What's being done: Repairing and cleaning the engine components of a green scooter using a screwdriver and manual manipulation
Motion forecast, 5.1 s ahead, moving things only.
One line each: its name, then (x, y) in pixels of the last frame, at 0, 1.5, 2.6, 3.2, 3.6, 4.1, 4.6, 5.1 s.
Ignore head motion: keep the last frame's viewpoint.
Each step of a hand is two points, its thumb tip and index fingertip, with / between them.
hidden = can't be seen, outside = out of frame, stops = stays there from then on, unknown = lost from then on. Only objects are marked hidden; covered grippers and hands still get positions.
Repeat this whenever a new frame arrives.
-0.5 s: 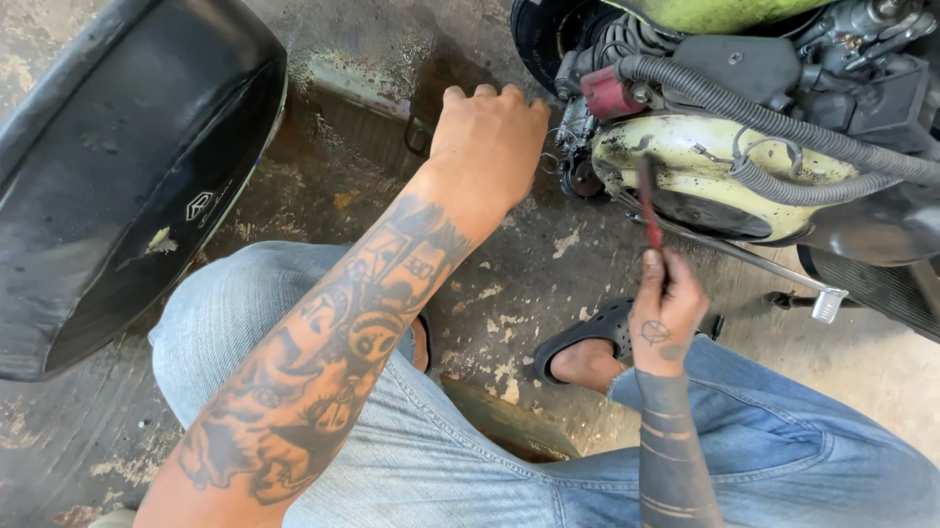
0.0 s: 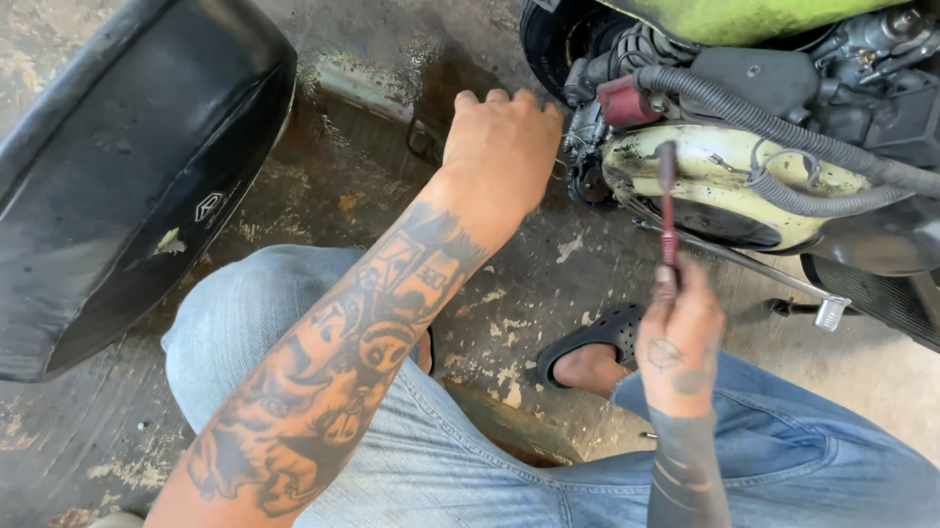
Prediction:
red-handled tool: (668, 213) (641, 277) (688, 288) (670, 292) (663, 295) (654, 293) (637, 284) (711, 283)
left hand: (520, 156)/(530, 122) (585, 213)/(555, 149) (643, 170)/(601, 133) (644, 173)/(605, 140) (643, 174)/(604, 140) (658, 223)/(623, 136) (644, 239)/(623, 141) (654, 237)/(635, 145)
right hand: (664, 277)/(663, 254) (661, 332)/(653, 285) (685, 343)/(692, 302) (671, 343)/(676, 304) (666, 344)/(673, 307) (653, 336)/(660, 302) (639, 329)/(644, 297) (706, 326)/(721, 298)

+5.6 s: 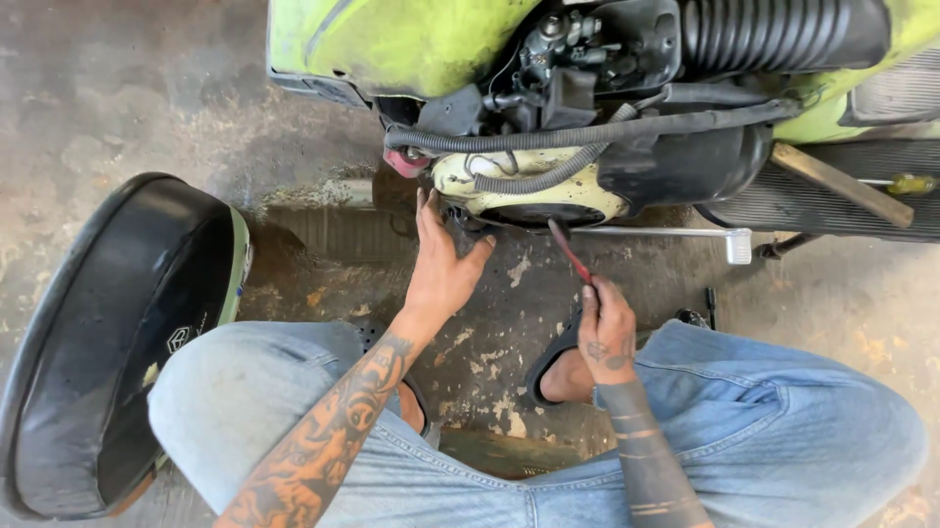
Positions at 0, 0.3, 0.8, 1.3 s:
red-handled tool: (573, 257) (587, 261) (583, 272) (528, 253)
left hand: (494, 243)/(437, 188) (499, 245)/(434, 188) (477, 241)/(437, 194) (454, 241)/(435, 206)
right hand: (592, 288)/(587, 279) (595, 299)/(587, 294) (591, 304)/(577, 313) (546, 278)/(537, 282)

